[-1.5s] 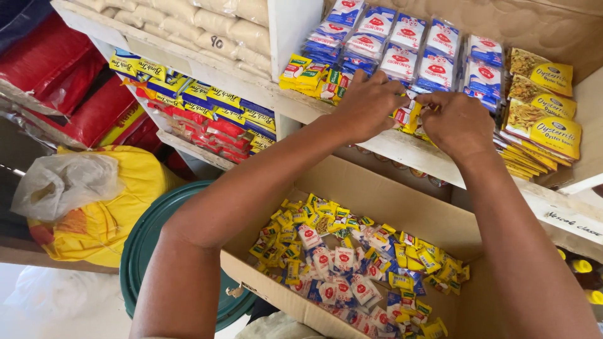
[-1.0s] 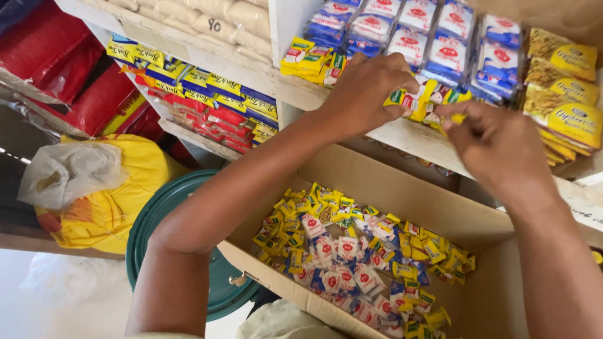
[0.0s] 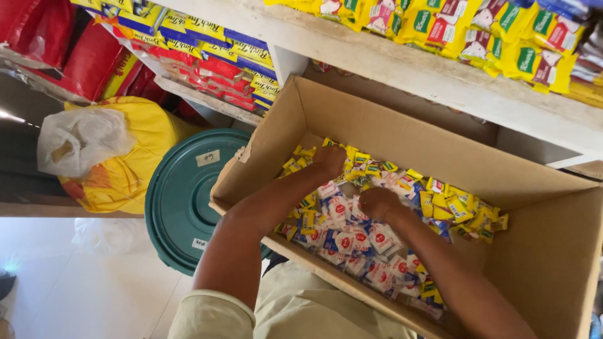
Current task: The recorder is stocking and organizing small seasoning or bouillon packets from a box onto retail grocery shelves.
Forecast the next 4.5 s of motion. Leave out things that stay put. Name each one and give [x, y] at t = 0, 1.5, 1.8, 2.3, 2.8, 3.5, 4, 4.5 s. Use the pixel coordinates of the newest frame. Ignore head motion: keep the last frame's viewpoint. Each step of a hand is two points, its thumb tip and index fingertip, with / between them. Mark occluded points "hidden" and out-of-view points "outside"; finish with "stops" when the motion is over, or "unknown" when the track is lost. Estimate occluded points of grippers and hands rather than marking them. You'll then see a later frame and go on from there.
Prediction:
yellow Knorr bouillon packet: hidden [350, 162] [334, 149] outside outside outside outside outside
left hand: [339, 168]/[338, 160] [341, 156]/[338, 157] [321, 141]/[318, 145] outside outside outside outside [339, 181]/[336, 178]
right hand: [361, 207]/[365, 207] [362, 164]/[360, 163] [349, 155]/[349, 159] outside outside outside [443, 34]/[456, 19] [356, 203]/[356, 195]

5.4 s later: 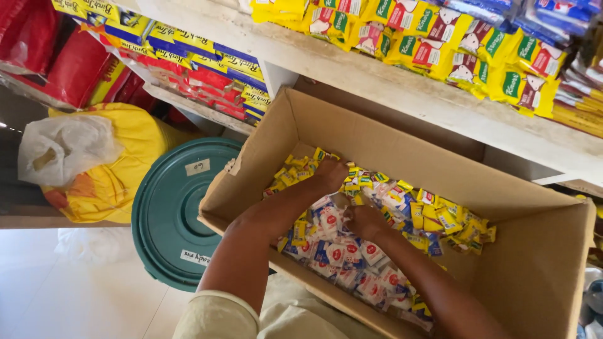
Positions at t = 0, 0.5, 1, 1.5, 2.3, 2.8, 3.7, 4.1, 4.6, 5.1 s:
yellow Knorr bouillon packet: hidden [353, 163] [338, 145] [379, 1] outside outside [383, 18] stops
left hand: [340, 175]/[342, 171] [349, 159]/[349, 159] [320, 138]/[317, 141] outside/[333, 16] outside outside [338, 187]/[335, 184] [334, 191]/[336, 184] [348, 187]/[351, 172] [356, 186]/[353, 180]
right hand: [345, 225]/[345, 217] [363, 171]/[359, 171] [356, 148]/[356, 157] [413, 9]/[415, 30] outside [397, 7]/outside [353, 205]/[352, 196] [363, 220]/[362, 208] [357, 223]/[361, 206] [365, 186]/[369, 191]

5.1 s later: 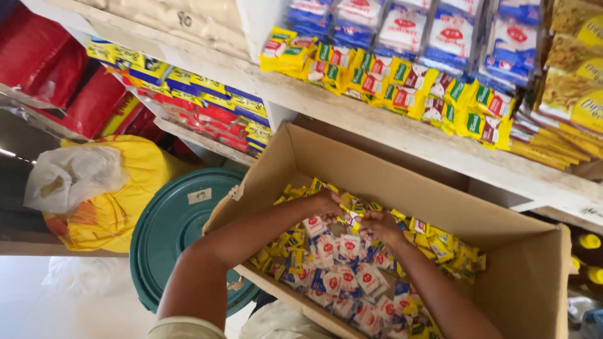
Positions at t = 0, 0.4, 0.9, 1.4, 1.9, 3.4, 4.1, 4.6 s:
yellow Knorr bouillon packet: [351, 218] [329, 189] [343, 44] [339, 33] [342, 41] hidden [345, 41] [345, 41]
left hand: [349, 219]/[346, 214] [315, 186]/[312, 189] [319, 37]/[306, 52] [310, 12]/[308, 2] [315, 13]/[313, 1] [332, 205]/[332, 200] [358, 212]/[356, 210] [353, 209]/[355, 206]
right hand: [357, 220]/[361, 224] [341, 187]/[341, 193] [361, 40]/[369, 58] [352, 30]/[365, 36] [352, 34]/[365, 35] [350, 250]/[353, 249] [350, 247]/[354, 245] [368, 210]/[360, 218]

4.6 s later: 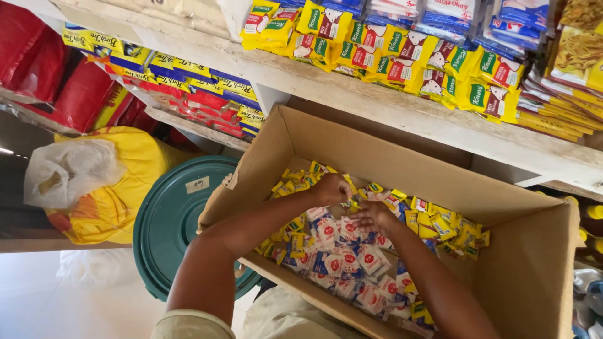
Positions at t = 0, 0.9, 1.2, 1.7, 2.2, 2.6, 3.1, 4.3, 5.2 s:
yellow Knorr bouillon packet: [350, 191] [318, 170] [293, 69] [302, 7] [302, 4] [292, 10] [302, 11] stops
left hand: [345, 199]/[348, 196] [305, 167]/[301, 172] [269, 71]/[269, 84] [275, 20]/[263, 18] [282, 38]/[283, 21] [272, 42]/[274, 21] [285, 49]/outside [237, 16]/outside [325, 195]/[327, 194]
right hand: [361, 199]/[354, 207] [328, 172]/[329, 180] [315, 70]/[321, 89] [317, 18]/[332, 20] [317, 7]/[338, 6] [315, 3]/outside outside [358, 120]/[354, 110] [359, 229]/[358, 224]

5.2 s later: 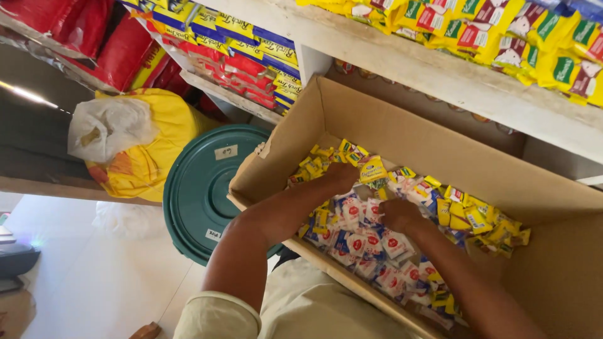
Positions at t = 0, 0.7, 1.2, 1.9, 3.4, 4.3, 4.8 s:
yellow Knorr bouillon packet: hidden hidden [349, 193] [358, 155] outside [422, 5] [422, 5]
left hand: [349, 180]/[352, 179] [344, 217]/[347, 216] [358, 201]/[361, 198] [348, 148]/[345, 136] outside [399, 147]/[379, 145] [348, 194]/[349, 191]
right hand: [382, 221]/[382, 215] [343, 235]/[340, 223] [354, 196]/[354, 206] [372, 153]/[368, 150] outside [414, 139]/[432, 142] [370, 231]/[374, 232]

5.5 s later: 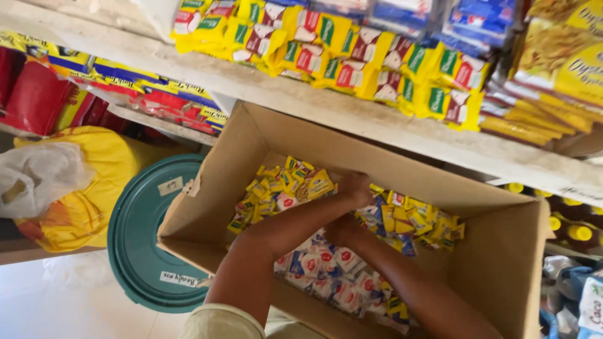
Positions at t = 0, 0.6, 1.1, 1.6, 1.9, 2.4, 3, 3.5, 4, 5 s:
yellow Knorr bouillon packet: [375, 189] [336, 176] [322, 157] [322, 149] [328, 29] outside outside outside outside [380, 50]
left hand: [374, 204]/[365, 185] [337, 188]/[334, 180] [313, 184]/[309, 166] [282, 179]/[280, 182] [253, 72]/[247, 88] [252, 29]/[249, 39] [255, 19]/[245, 1] [247, 10]/outside [271, 12]/[274, 25] [306, 209]/[306, 198]
right hand: [326, 231]/[321, 212] [346, 223]/[351, 227] [325, 168]/[323, 166] [315, 175]/[320, 182] [313, 70]/[329, 88] [309, 14]/[331, 21] [307, 21]/[327, 22] [319, 13]/[346, 10] [332, 12]/[352, 7] [341, 228]/[345, 222]

